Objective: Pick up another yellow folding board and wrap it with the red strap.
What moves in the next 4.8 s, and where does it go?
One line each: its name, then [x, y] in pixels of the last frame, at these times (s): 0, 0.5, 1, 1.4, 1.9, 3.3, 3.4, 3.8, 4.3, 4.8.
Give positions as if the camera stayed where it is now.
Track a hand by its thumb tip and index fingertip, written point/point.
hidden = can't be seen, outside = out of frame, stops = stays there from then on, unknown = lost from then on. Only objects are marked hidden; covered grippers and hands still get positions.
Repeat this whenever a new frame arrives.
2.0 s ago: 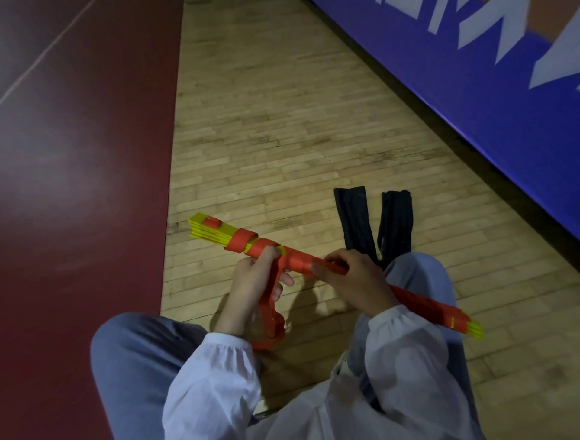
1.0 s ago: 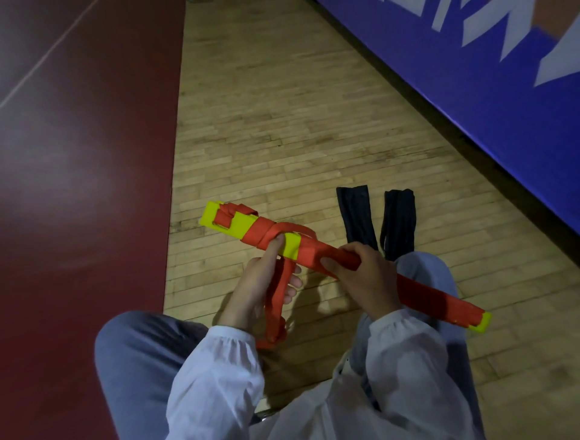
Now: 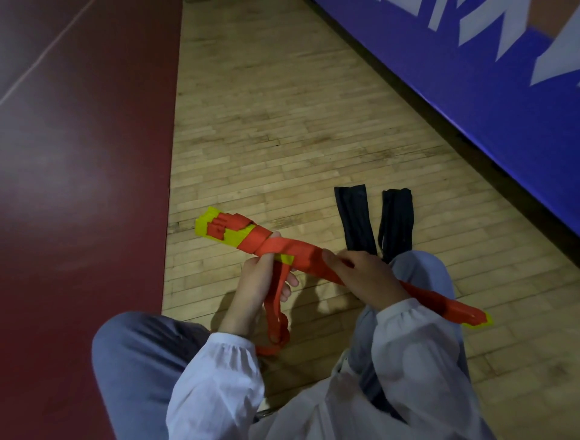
yellow folding board bundle: [341, 269] [343, 270] [345, 268] [343, 272] [340, 272] [342, 270] [343, 270] [345, 267] [348, 265] [352, 263]
left hand: [276, 232]/[297, 270] [270, 228]/[303, 264] [266, 223]/[303, 262] [267, 230]/[302, 259] [285, 235]/[303, 263] [293, 241]/[298, 262] [292, 238]/[297, 260] [258, 223]/[297, 254] [283, 229]/[293, 250] [266, 243]/[288, 251]
right hand: [323, 250]/[329, 268] [325, 248]/[328, 264] [319, 252]/[325, 256] [316, 259]/[325, 259] [311, 271]/[325, 258] [315, 262]/[326, 256] [315, 262]/[326, 255] [312, 264]/[329, 253] [311, 263]/[330, 251] [315, 259]/[333, 249]

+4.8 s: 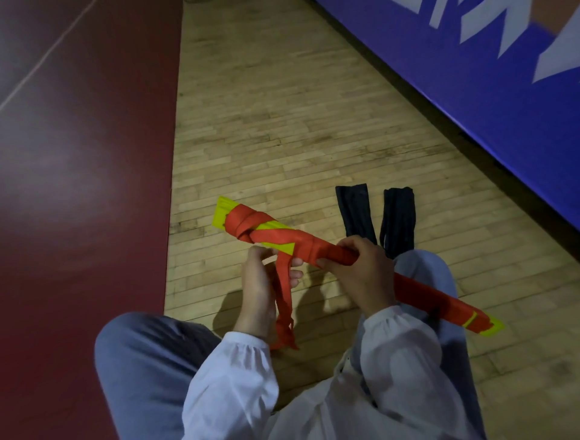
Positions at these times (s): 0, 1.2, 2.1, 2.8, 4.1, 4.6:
yellow folding board bundle: [353, 263] [351, 275] [345, 270] [342, 270] [346, 272] [348, 272]
red strap: [283, 283] [272, 293] [268, 293] stops
left hand: [267, 243]/[289, 251] [284, 240]/[295, 262] [280, 246]/[288, 260] [272, 238]/[289, 259] [273, 234]/[291, 264] [274, 230]/[295, 263]
right hand: [315, 259]/[334, 249] [323, 254]/[332, 273] [310, 268]/[330, 256] [316, 258]/[324, 260] [323, 249]/[330, 273] [324, 251]/[326, 262]

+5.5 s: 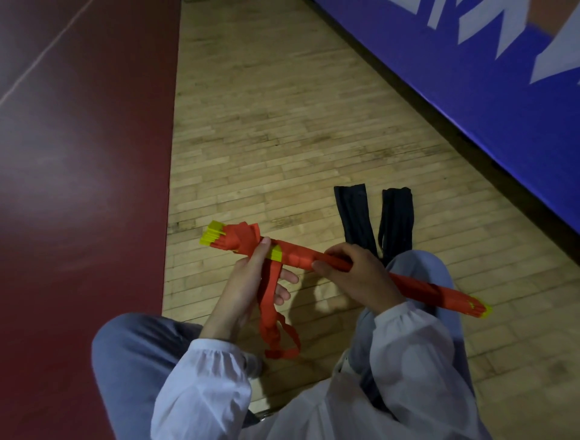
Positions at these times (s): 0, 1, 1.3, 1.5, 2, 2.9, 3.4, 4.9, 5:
yellow folding board bundle: [344, 269] [347, 268] [351, 266] [351, 267] [351, 268] [351, 266] [349, 268] [347, 260] [349, 257]
red strap: [267, 292] [267, 293] [265, 293] [266, 291] [265, 290] [267, 291] [268, 293] [270, 263] [267, 266]
left hand: [269, 236]/[293, 259] [271, 235]/[293, 255] [267, 235]/[291, 275] [268, 234]/[291, 267] [270, 235]/[288, 264] [265, 237]/[295, 270] [255, 231]/[293, 255] [265, 277]/[269, 271] [255, 290]/[259, 285]
right hand: [313, 262]/[323, 255] [316, 260]/[330, 256] [318, 262]/[334, 253] [316, 264]/[337, 255] [315, 270]/[339, 259] [323, 257]/[328, 258] [313, 273]/[330, 252] [284, 232]/[283, 221] [288, 227]/[286, 213]

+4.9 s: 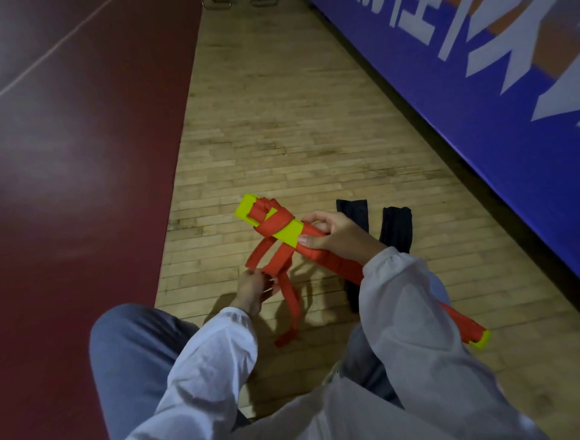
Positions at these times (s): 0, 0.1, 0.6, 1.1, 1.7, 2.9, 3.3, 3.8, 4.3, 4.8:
yellow folding board bundle: [355, 269] [358, 267] [358, 261] [350, 273] [354, 275] [355, 279] [357, 279] [358, 283] [362, 291] [362, 286]
red strap: [275, 267] [272, 270] [278, 269] [288, 278] [275, 277] [292, 281] [273, 279] [271, 289] [277, 287] [266, 286]
left hand: [268, 280]/[274, 275] [257, 293]/[262, 287] [252, 292]/[252, 306] [287, 265]/[290, 255] [286, 238]/[270, 237] [284, 276]/[297, 254] [292, 258]/[294, 271] [288, 231]/[295, 268] [292, 237]/[297, 271] [284, 239]/[295, 272]
right hand: [297, 237]/[296, 226] [301, 232]/[300, 219] [306, 231]/[305, 217] [296, 246]/[290, 229] [296, 244]/[295, 205] [295, 251]/[286, 230] [297, 247]/[289, 226] [287, 255]/[292, 235] [304, 244]/[304, 274] [302, 244]/[300, 255]

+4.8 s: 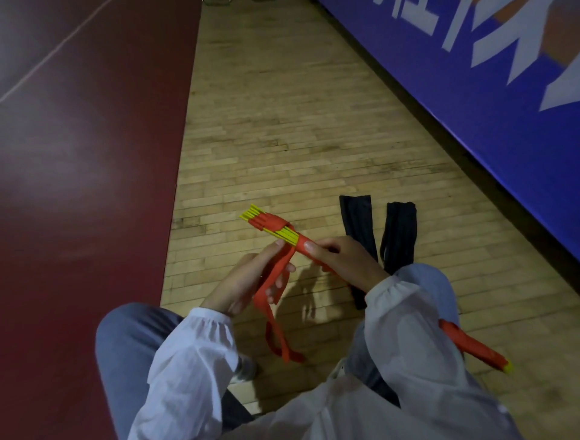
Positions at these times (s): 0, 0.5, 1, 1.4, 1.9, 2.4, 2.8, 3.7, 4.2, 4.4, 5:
red strap: [268, 285] [263, 287] [259, 294] [261, 290] [263, 287] [262, 289] [262, 290] [262, 287] [261, 291] [261, 292] [258, 288]
left hand: [286, 237]/[297, 270] [281, 236]/[287, 263] [279, 245]/[279, 276] [264, 234]/[284, 274] [266, 222]/[288, 267] [267, 232]/[288, 272] [257, 226]/[288, 273] [274, 233]/[285, 257] [272, 243]/[285, 265] [269, 240]/[286, 263] [262, 220]/[285, 266]
right hand: [304, 242]/[302, 252] [290, 256]/[297, 249] [295, 259]/[300, 264] [297, 259]/[306, 250] [297, 262]/[313, 252] [299, 242]/[313, 269] [295, 247]/[313, 275] [296, 263]/[307, 255] [300, 252]/[307, 267] [297, 255]/[306, 260] [299, 256]/[313, 248]

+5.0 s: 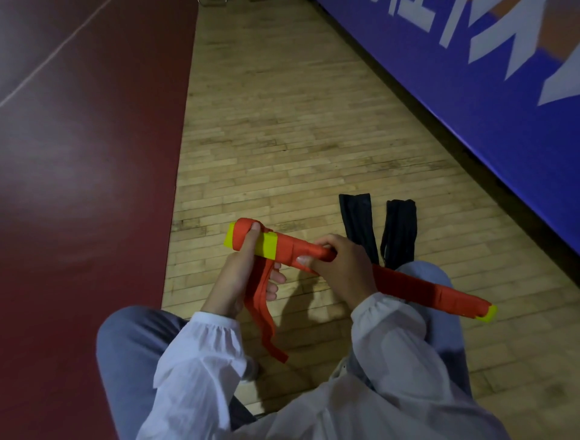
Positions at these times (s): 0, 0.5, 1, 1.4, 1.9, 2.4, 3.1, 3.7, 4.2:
yellow folding board bundle: [357, 272] [357, 273] [357, 275] [359, 276] [361, 282] [359, 284] [361, 284] [364, 285] [366, 289]
red strap: [256, 289] [260, 290] [260, 290] [259, 292] [259, 294] [257, 296] [261, 296] [263, 292] [271, 294]
left hand: [259, 221]/[284, 267] [267, 232]/[283, 267] [265, 231]/[285, 267] [275, 245]/[282, 270] [274, 249]/[278, 273] [274, 251]/[278, 273] [275, 253]/[278, 272] [280, 257]/[278, 273] [290, 243]/[286, 268]
right hand: [297, 256]/[311, 248] [296, 260]/[317, 256] [302, 242]/[326, 273] [302, 245]/[318, 269] [299, 259]/[309, 262] [304, 254]/[311, 272] [300, 263]/[311, 259] [307, 261]/[314, 253] [302, 270]/[318, 259]

